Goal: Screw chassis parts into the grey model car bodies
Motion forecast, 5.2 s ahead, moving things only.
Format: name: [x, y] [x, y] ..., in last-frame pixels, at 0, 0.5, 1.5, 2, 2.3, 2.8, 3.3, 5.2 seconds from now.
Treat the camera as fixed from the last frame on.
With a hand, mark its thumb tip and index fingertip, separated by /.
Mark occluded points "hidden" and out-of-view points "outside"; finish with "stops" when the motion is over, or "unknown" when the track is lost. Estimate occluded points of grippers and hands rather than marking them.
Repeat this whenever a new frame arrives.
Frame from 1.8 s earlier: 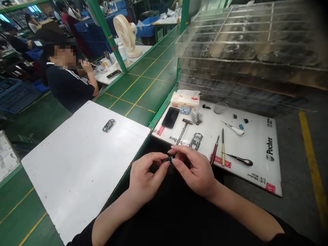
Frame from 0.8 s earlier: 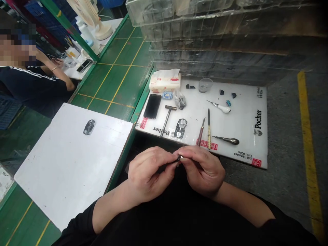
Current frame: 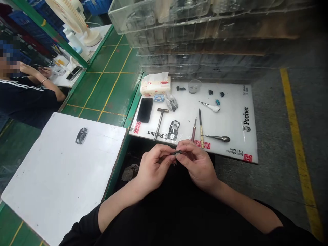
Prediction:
grey model car body: [174, 130] [176, 126] [132, 164] [135, 167] [139, 167] [141, 164] [148, 166] [146, 166]
small dark car part: [176, 152] [196, 145] [142, 159] [140, 160] [142, 158] [142, 158] hidden hidden
metal-handled screwdriver: [219, 138] [219, 138] [219, 138] [219, 138] [219, 138] [219, 138] [219, 138] [167, 161]
left hand: [175, 157]/[173, 154] [178, 132]/[172, 116] [121, 165]/[130, 152] [127, 175]/[133, 154] [134, 177]/[134, 155] [138, 174]/[137, 153] [143, 172]/[151, 155] [139, 172]/[148, 157]
right hand: [177, 156]/[178, 153] [199, 144]/[200, 142] [142, 162]/[143, 161] [141, 160]/[139, 161] [146, 160]/[141, 159] [149, 164]/[140, 159] [149, 158]/[150, 160] [179, 172]/[163, 159]

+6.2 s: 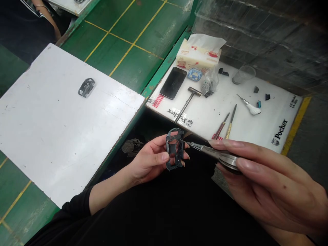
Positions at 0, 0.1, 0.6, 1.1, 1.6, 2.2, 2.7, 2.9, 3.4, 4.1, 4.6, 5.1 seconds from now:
grey model car body: [175, 149] [174, 148] [173, 148] [176, 145] [176, 146] [165, 147] [161, 149] [163, 150] [163, 152] [163, 161] [163, 159] [165, 147]
metal-handled screwdriver: [215, 154] [212, 153] [214, 155] [220, 148] [220, 144] [179, 142] [175, 145] [176, 147] [180, 150] [168, 156] [167, 156] [231, 137]
left hand: [171, 156]/[179, 137] [171, 156]/[178, 136] [173, 158]/[176, 133] [176, 156]/[177, 133] [174, 155]/[176, 132] [164, 156]/[168, 138] [161, 158]/[163, 136] [162, 160]/[167, 144] [162, 163]/[169, 145] [162, 173]/[169, 155] [162, 171]/[168, 153] [166, 152]/[166, 135]
right hand: [218, 168]/[239, 160] [217, 165]/[227, 156] [204, 154]/[205, 146] [206, 147]/[214, 142] [208, 141]/[210, 137] [193, 153]/[180, 144] [185, 151]/[178, 146] [189, 155]/[179, 150] [180, 149]/[173, 151] [178, 163]/[172, 158] [172, 161]/[167, 162] [226, 139]/[219, 132]

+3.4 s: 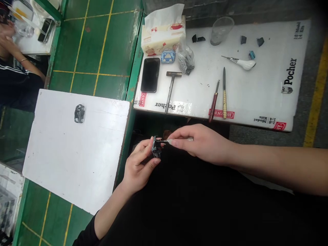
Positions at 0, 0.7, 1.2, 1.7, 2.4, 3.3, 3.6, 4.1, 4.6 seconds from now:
grey model car body: [156, 148] [162, 156] [162, 155] [159, 143] [170, 128] [175, 135] [170, 134] stops
metal-handled screwdriver: [172, 141] [166, 150] [168, 150] [227, 107] [243, 108] [241, 104] stops
left hand: [160, 159]/[160, 140] [165, 168]/[166, 149] [165, 166]/[165, 147] [161, 147]/[158, 131] [171, 134]/[169, 115] [176, 145]/[174, 133] [170, 143]/[169, 132] [167, 148]/[166, 137] [165, 146]/[165, 135]
right hand: [170, 141]/[167, 145] [176, 154]/[171, 150] [172, 153]/[168, 155] [219, 111]/[212, 107] [232, 106]/[228, 101] [175, 119]/[175, 123] [175, 124]/[173, 122] [177, 129]/[176, 127] [179, 131]/[178, 128]

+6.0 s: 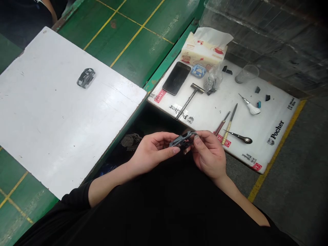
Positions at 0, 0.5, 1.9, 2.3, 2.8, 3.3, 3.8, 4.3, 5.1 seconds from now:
left hand: [180, 152]/[181, 137] [180, 157]/[181, 136] [176, 144]/[175, 138] [179, 148]/[179, 140] [179, 144]/[177, 137] [178, 143]/[176, 136] [176, 137]/[176, 136] [179, 141]/[176, 136] [180, 151]/[178, 134]
right hand: [195, 138]/[193, 136] [196, 138]/[195, 135] [189, 142]/[189, 142] [191, 138]/[190, 139] stops

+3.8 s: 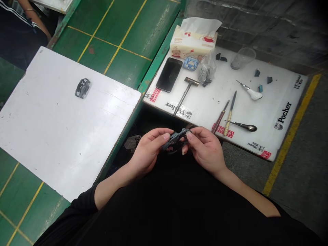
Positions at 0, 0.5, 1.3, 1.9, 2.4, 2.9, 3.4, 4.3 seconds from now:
grey model car body: [176, 139] [179, 139] [176, 138] [178, 139] [175, 144] [178, 146] stops
left hand: [171, 134]/[173, 133] [175, 138]/[173, 133] [177, 148]/[174, 131] [172, 137]/[172, 133] [181, 149]/[179, 138] [183, 150]/[179, 139] [184, 150]/[180, 138] [182, 143]/[180, 136]
right hand: [187, 134]/[187, 137] [187, 135]/[187, 137] [186, 133]/[188, 136] [185, 136]/[187, 139] [179, 136]/[178, 137] [181, 135]/[176, 135] [182, 134]/[177, 136] [184, 139]/[181, 133]

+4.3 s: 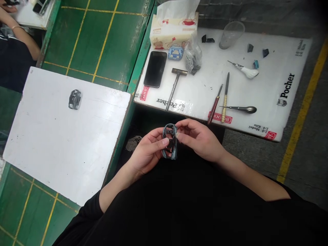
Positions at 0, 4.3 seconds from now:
grey model car body: [75, 100] [85, 103]
left hand: [172, 139]/[171, 132] [88, 101]/[89, 99]

